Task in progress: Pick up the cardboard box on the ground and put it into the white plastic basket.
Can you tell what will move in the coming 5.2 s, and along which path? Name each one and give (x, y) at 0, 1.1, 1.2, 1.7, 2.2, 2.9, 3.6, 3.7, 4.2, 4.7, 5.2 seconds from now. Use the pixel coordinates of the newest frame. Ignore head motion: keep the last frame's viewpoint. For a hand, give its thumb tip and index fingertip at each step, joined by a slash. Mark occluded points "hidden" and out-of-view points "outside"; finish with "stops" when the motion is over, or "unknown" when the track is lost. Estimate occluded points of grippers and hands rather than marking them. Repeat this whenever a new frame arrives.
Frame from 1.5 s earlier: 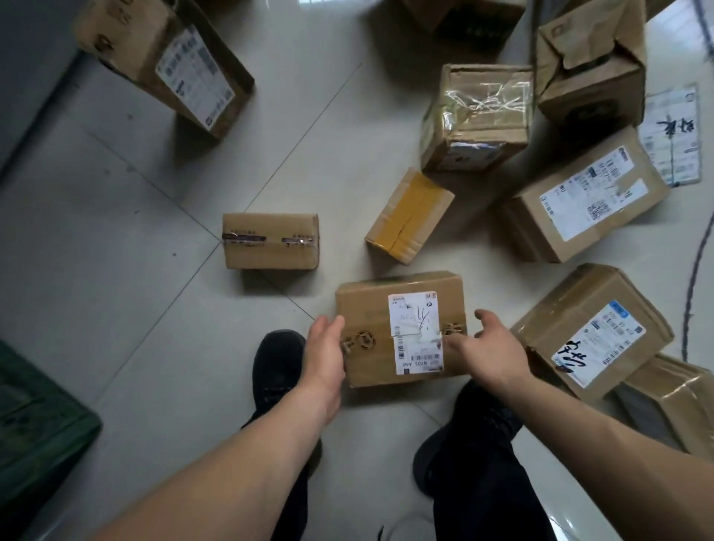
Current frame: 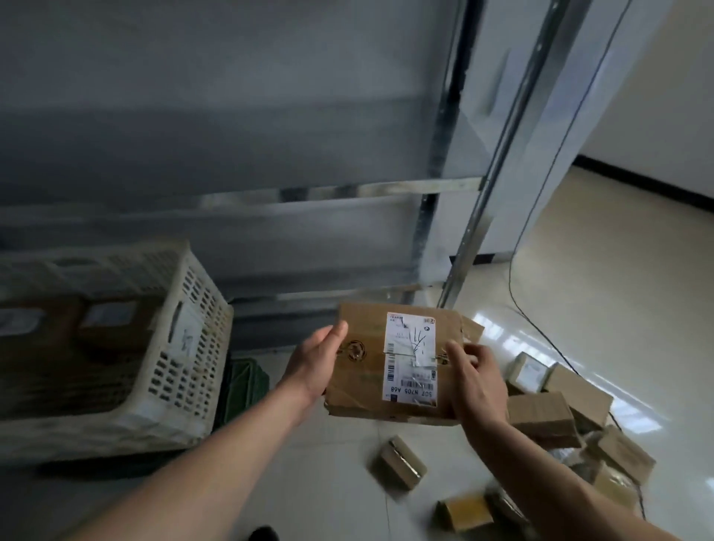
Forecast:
flat cardboard box with scribbled white label: (398, 363) outside outside outside outside (68, 370) (68, 368) (68, 373) (56, 379) (19, 384) outside
left hand: (341, 318)/(359, 340) outside outside outside outside (53, 388)/(62, 394) (57, 379)/(59, 382) (57, 381)/(62, 386) (58, 376)/(67, 380) (25, 382)/(31, 386) outside
right hand: (448, 338)/(456, 343) (77, 251)/(95, 259) (70, 250)/(84, 258) (33, 285)/(54, 285) (29, 374)/(57, 366) (112, 373)/(137, 350) (111, 378)/(130, 365) (108, 384)/(130, 369) (92, 388)/(100, 381) (39, 384)/(50, 389) outside

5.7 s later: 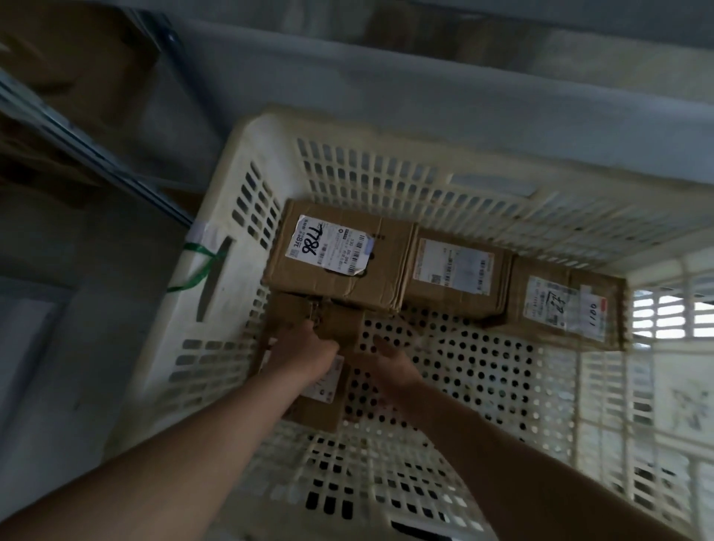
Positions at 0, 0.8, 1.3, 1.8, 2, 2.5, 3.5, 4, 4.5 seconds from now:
flat cardboard box with scribbled white label: (312, 363) (300, 343) stops
narrow taped cardboard box with white label: hidden outside outside outside outside outside outside outside (711, 451)
left hand: (333, 341)/(319, 326) (618, 315)/(597, 352) outside unknown
right hand: (347, 350)/(361, 339) (713, 332)/(615, 312) outside unknown

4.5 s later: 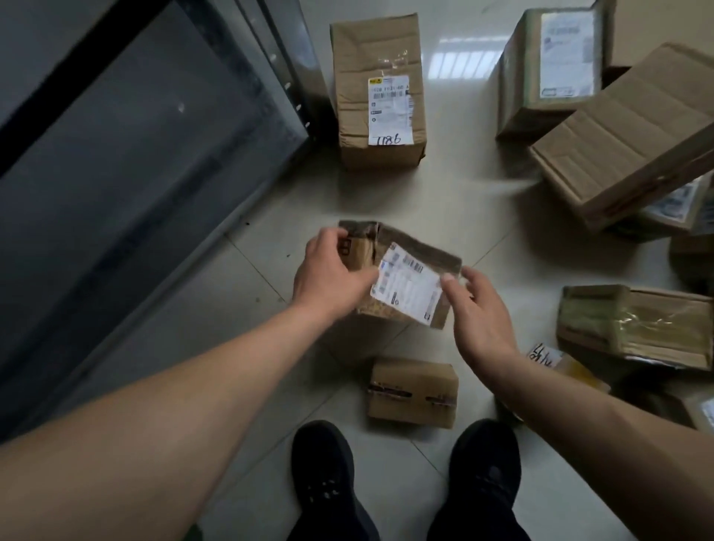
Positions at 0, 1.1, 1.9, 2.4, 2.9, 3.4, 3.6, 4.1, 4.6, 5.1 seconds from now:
narrow taped cardboard box with white label: (399, 276) (323, 305) hidden hidden hidden hidden hidden hidden outside hidden
left hand: (378, 265)/(348, 233) (153, 344)/(194, 319) unknown
right hand: (447, 273)/(457, 264) (360, 239)/(387, 211) unknown

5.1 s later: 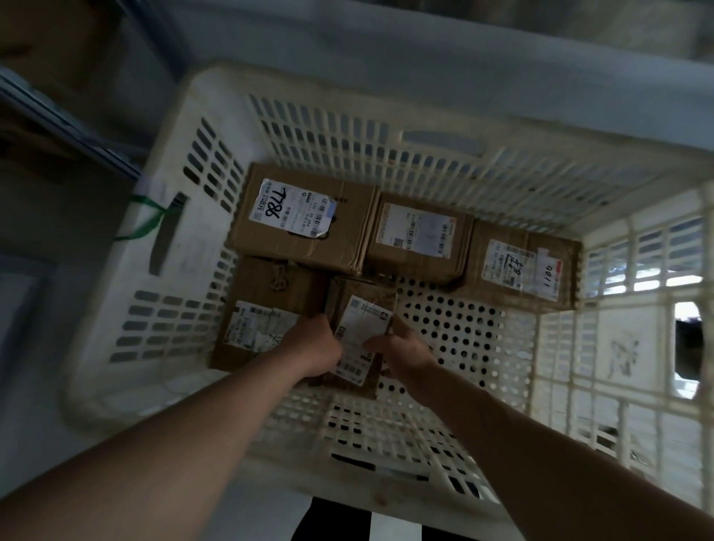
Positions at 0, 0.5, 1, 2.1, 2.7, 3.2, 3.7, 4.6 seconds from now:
left hand: (348, 342)/(340, 332) (394, 317)/(382, 302) (618, 321)/(579, 313) outside outside outside outside outside
right hand: (370, 351)/(365, 330) (403, 316)/(437, 285) outside/(680, 308) outside outside outside outside outside

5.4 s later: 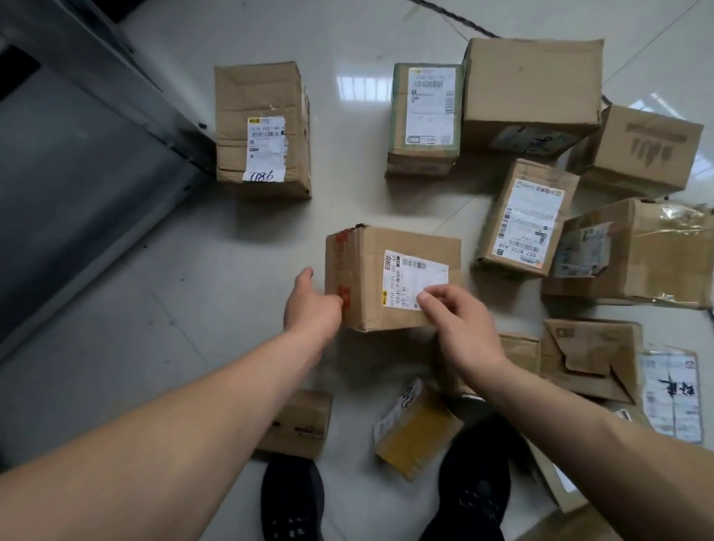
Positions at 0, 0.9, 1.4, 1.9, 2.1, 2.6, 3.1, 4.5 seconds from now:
cardboard box with yellow-marked label and red tape: (393, 278) (354, 295) outside hidden hidden hidden hidden hidden
left hand: (337, 295)/(314, 268) (215, 264)/(259, 305) unknown
right hand: (414, 293)/(416, 296) (381, 289)/(406, 271) unknown

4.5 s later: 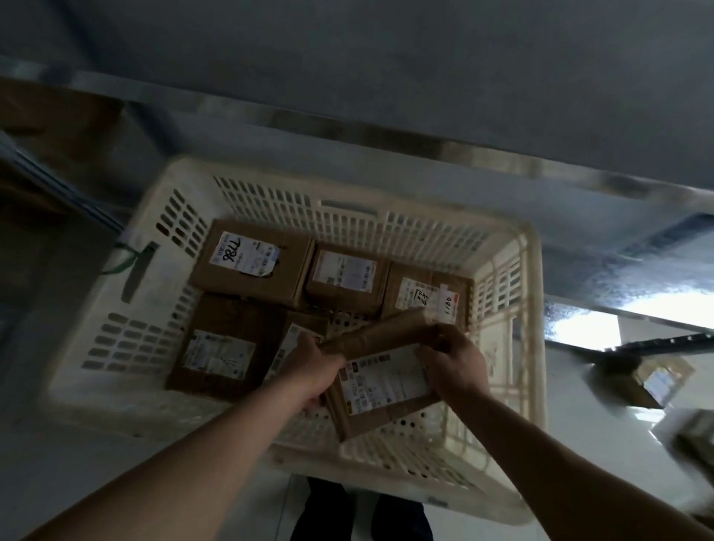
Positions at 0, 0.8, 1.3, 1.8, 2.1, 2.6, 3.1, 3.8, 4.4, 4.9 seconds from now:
cardboard box with yellow-marked label and red tape: (383, 374) (364, 379) (372, 372) (356, 378) (353, 378) (355, 381) (362, 370) (362, 370) hidden hidden
left hand: (343, 356)/(320, 343) (339, 384)/(320, 388) (356, 372)/(345, 359) (345, 379)/(334, 376) (359, 374)/(352, 369) (397, 371)/(381, 351) (594, 438)/(561, 458) outside outside outside
right hand: (419, 348)/(422, 327) (360, 335)/(355, 310) (379, 357)/(387, 351) (365, 370)/(371, 367) (378, 363)/(392, 348) (405, 366)/(418, 345) (643, 447)/(579, 431) outside outside outside

